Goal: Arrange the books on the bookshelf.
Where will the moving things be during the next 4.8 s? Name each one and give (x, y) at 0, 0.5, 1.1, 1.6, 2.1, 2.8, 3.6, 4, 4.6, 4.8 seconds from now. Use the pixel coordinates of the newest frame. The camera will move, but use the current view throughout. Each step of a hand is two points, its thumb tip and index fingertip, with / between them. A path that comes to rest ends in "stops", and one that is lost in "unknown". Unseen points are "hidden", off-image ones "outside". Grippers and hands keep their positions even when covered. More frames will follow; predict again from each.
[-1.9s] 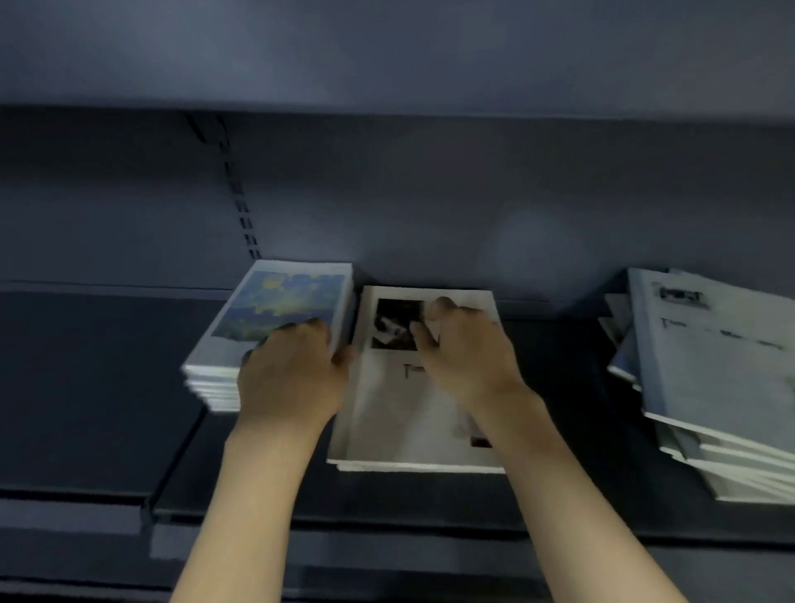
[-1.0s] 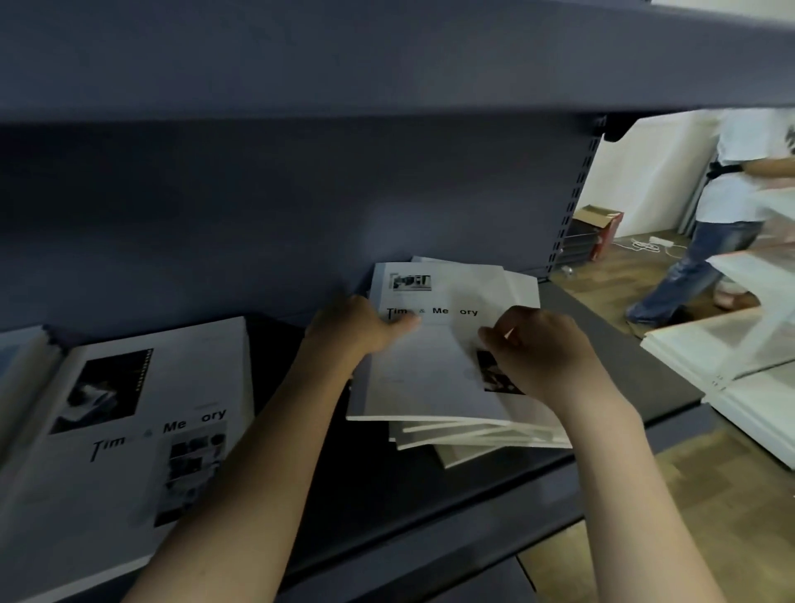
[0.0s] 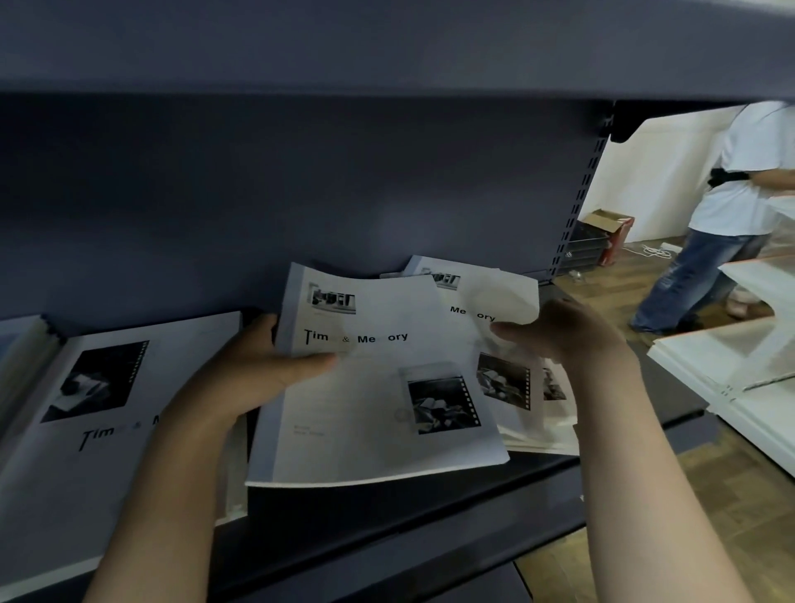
white Time & Memory notebook with camera picture and blue spine: (373, 379) (380, 383) (379, 386) (308, 394) (106, 424) (123, 421) (129, 422) (81, 435) hidden hidden
white Time & Memory notebook with camera picture and blue spine: (478, 342) (482, 339) (485, 337) (449, 319) (314, 354) (281, 360) (260, 326) (212, 332) (152, 407) (149, 410)
left hand: (347, 356)/(325, 324) (355, 377)/(331, 337) (346, 369)/(326, 326) (254, 359)/(250, 292) (46, 396)/(30, 320) (66, 407)/(8, 342) (80, 414)/(35, 408) (87, 436)/(83, 433) outside/(5, 420) outside/(18, 435)
right hand: (493, 324)/(532, 346) (482, 335)/(539, 369) (485, 326)/(521, 353) (472, 283)/(473, 290) (322, 293)/(317, 292) (278, 301)/(293, 309) (207, 243)/(241, 232) (175, 245)/(197, 248) (168, 381)/(180, 389) (176, 374)/(212, 377)

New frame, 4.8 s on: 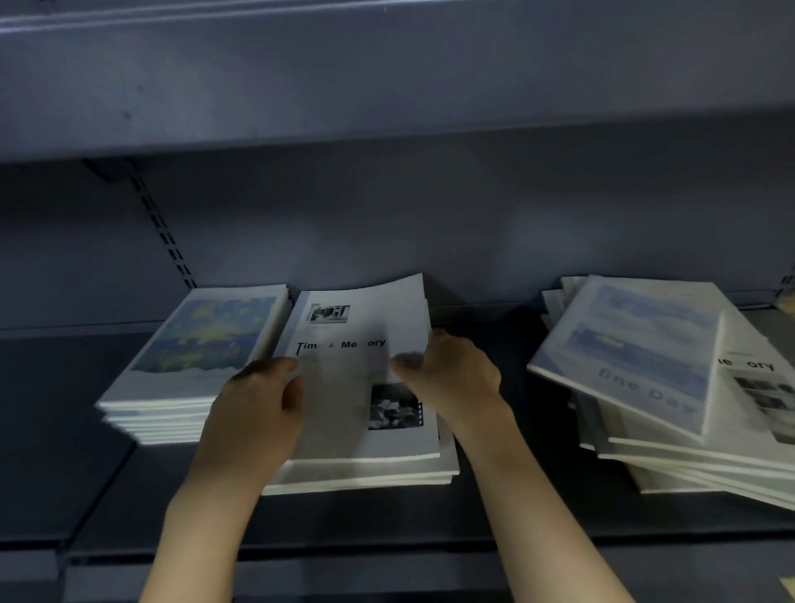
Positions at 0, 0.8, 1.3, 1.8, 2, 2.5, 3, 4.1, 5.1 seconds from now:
white Time & Memory notebook with camera picture and blue spine: (354, 373) (318, 375) (318, 375) (318, 375) (318, 375) (318, 375) (318, 375) (318, 375) hidden
small blue fine Day notebook: (636, 348) (636, 348) (604, 352) (589, 350) (577, 352) (547, 379) (479, 373) (222, 392) (242, 343)
white Time & Memory notebook with dark photos and beige spine: (739, 379) (739, 379) (739, 379) (739, 379) (749, 374) (739, 371) (733, 353) (353, 361) (347, 374)
left hand: (291, 379)/(300, 375) (470, 337)/(461, 325) (641, 309)/(556, 302) (632, 321)/(541, 301) (605, 312)/(545, 305) (579, 336)/(562, 333) (471, 328)/(477, 314) (141, 357)/(153, 350) (175, 316)/(166, 343)
right hand: (398, 348)/(419, 355) (541, 321)/(556, 331) (712, 346)/(722, 353) (715, 360)/(787, 337) (709, 365)/(750, 369) (722, 360)/(773, 365) (751, 273)/(726, 237) (394, 318)/(386, 311) (382, 349)/(415, 335)

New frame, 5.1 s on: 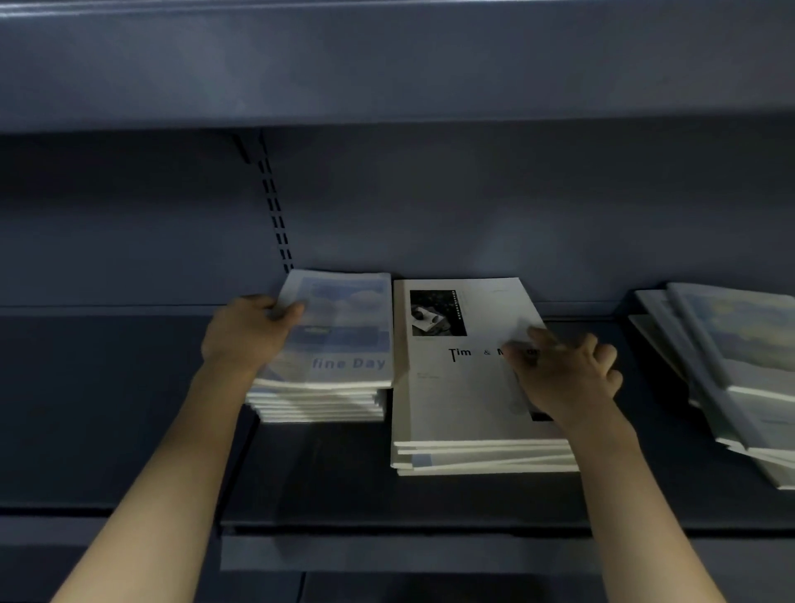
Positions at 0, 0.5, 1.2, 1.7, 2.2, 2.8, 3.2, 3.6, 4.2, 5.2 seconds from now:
small blue fine Day notebook: (333, 329) (328, 324) (328, 306) stops
small notebook with blue and yellow painted cover: (745, 336) (745, 336) (745, 336) (747, 341) (738, 341) (671, 365) (669, 369) (671, 362) (674, 363) (619, 325)
white Time & Memory notebook with vertical title and photo collage: (758, 420) (758, 420) (758, 420) (758, 420) (758, 420) outside outside outside outside outside
left hand: (305, 297)/(287, 324) (300, 296)/(270, 316) (546, 320)/(520, 326) (757, 329)/(698, 319) outside/(706, 312) (698, 346)/(662, 355) (696, 350)/(663, 361) (702, 345)/(668, 353) (706, 342)/(670, 350) (646, 303)/(665, 296)
right hand: (511, 338)/(532, 326) (510, 337)/(531, 323) (619, 336)/(616, 352) outside outside outside outside outside outside outside

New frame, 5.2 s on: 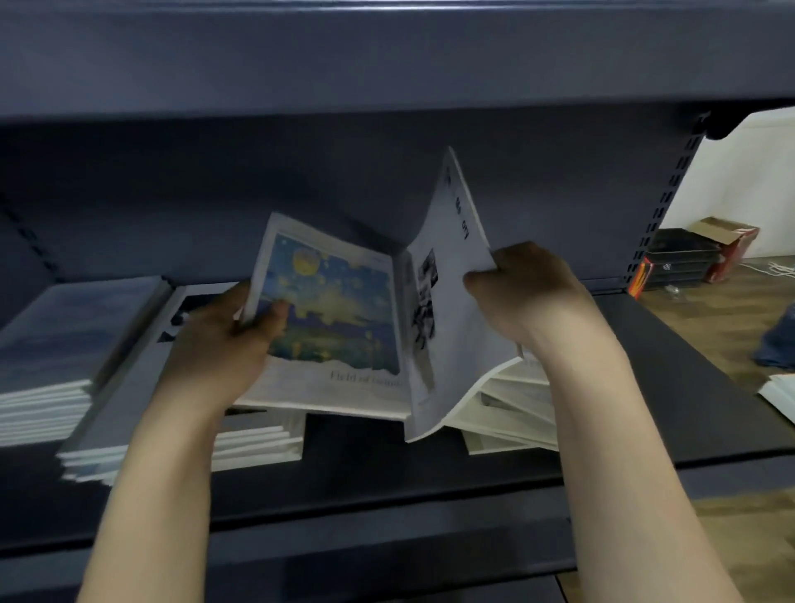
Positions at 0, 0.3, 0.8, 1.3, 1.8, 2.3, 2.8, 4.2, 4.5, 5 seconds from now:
small notebook with blue and yellow painted cover: (329, 317) (196, 305) (55, 325) outside (27, 310) (27, 327) (58, 336) hidden hidden hidden
white Time & Memory notebook with vertical title and photo collage: (450, 305) (390, 274) (274, 303) (244, 349) (255, 358) (256, 361) (255, 361) (191, 349) stops
small blue fine Day notebook: hidden hidden (540, 321) (540, 321) (540, 321) (540, 321) (540, 321) (501, 330) (496, 328) (445, 365)
small blue want to do notebook: hidden hidden (524, 396) (524, 396) (524, 396) (524, 396) (524, 396) (524, 396) (524, 396) (552, 348)
left hand: (288, 296)/(297, 289) (142, 290)/(145, 280) outside/(1, 306) outside outside outside (21, 325)/outside (529, 334)/(467, 296) (509, 324)/(453, 299) (438, 350)/(397, 348)
right hand: (472, 273)/(475, 286) (408, 224)/(403, 227) (271, 272)/(276, 278) (235, 339)/(248, 341) (246, 342)/(274, 333) (209, 357)/(229, 368) (198, 354)/(228, 362) (563, 378)/(562, 377) (588, 367)/(583, 377) (545, 332)/(568, 349)

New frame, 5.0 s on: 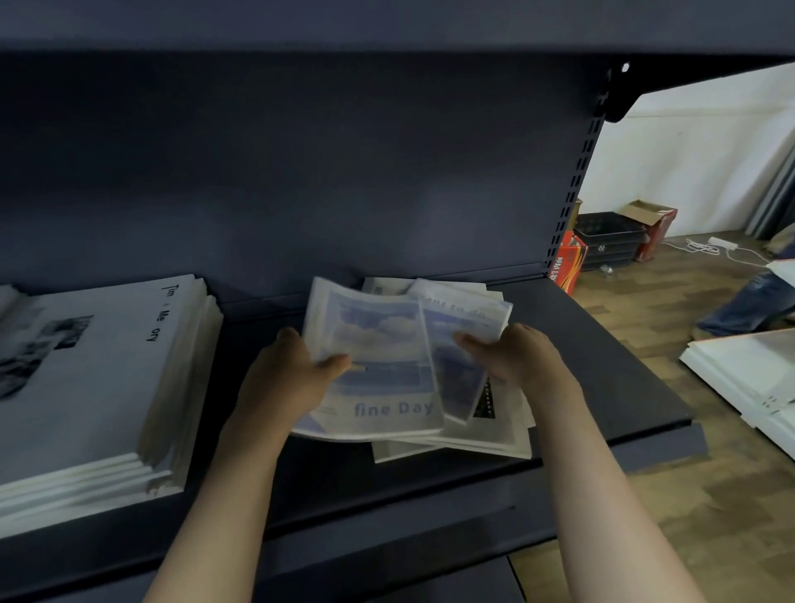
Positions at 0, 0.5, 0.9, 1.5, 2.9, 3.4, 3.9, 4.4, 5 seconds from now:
small blue fine Day notebook: (373, 363) (371, 363) (361, 367) (161, 325) outside outside hidden hidden hidden
small blue want to do notebook: (460, 342) (455, 325) (446, 329) (269, 267) outside outside outside outside outside
white Time & Memory notebook with beach photo: (484, 404) (484, 404) (484, 404) (484, 404) (484, 404) (484, 404) (484, 404) (484, 404) (420, 364)
left hand: (346, 352)/(303, 353) (343, 351)/(296, 352) (329, 350)/(286, 354) (82, 306)/(89, 315) outside outside outside (150, 341)/(150, 323) (387, 325)/(330, 330)
right hand: (456, 325)/(485, 340) (436, 319)/(485, 311) (439, 337)/(444, 352) (284, 251)/(312, 284) outside outside outside (233, 345)/(265, 357) (457, 379)/(473, 396)

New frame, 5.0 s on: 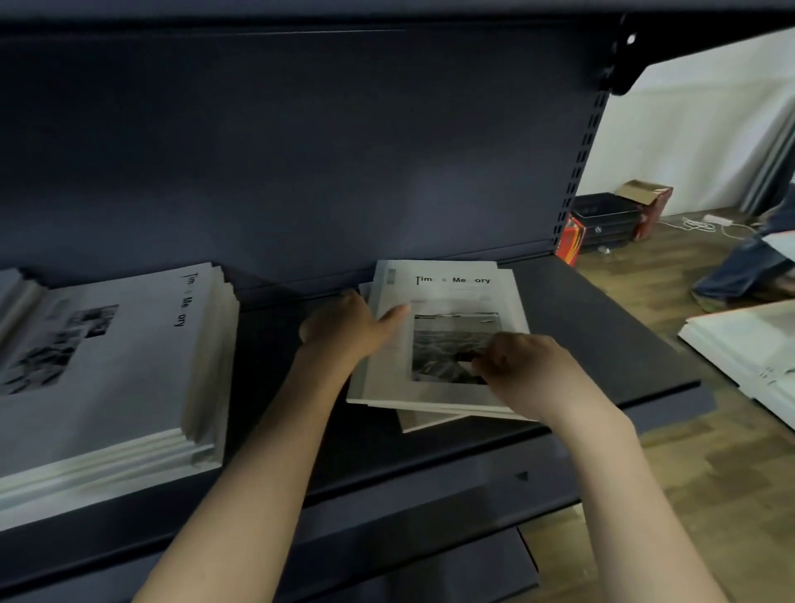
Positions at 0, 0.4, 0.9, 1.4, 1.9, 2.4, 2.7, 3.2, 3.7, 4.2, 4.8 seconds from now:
white Time & Memory notebook with beach photo: (441, 338) (431, 335) (369, 360) (373, 372) (355, 368) (361, 372) (365, 370) (368, 369) (308, 338) (178, 347) (200, 361)
small pale blue notebook with sky picture: hidden hidden (473, 321) (455, 319) (449, 331) (450, 336) (448, 337) (450, 331) (344, 273) (186, 271) (147, 276)
left hand: (408, 302)/(350, 311) (427, 322)/(368, 310) (340, 333)/(310, 325) (326, 341)/(293, 338) (294, 321)/(274, 306) (286, 312)/(271, 301) (286, 307)/(271, 299) (279, 308)/(267, 302) (171, 280)/(174, 262) outside/(12, 303) (23, 347)/(3, 353)
right hand: (478, 350)/(494, 366) (501, 351)/(513, 364) (514, 325)/(515, 335) (437, 326)/(463, 326) (429, 337)/(468, 337) (398, 356)/(476, 359) (432, 344)/(469, 346) (419, 352)/(454, 350) (363, 261)/(362, 276) (212, 246)/(213, 258) (182, 248)/(178, 258)

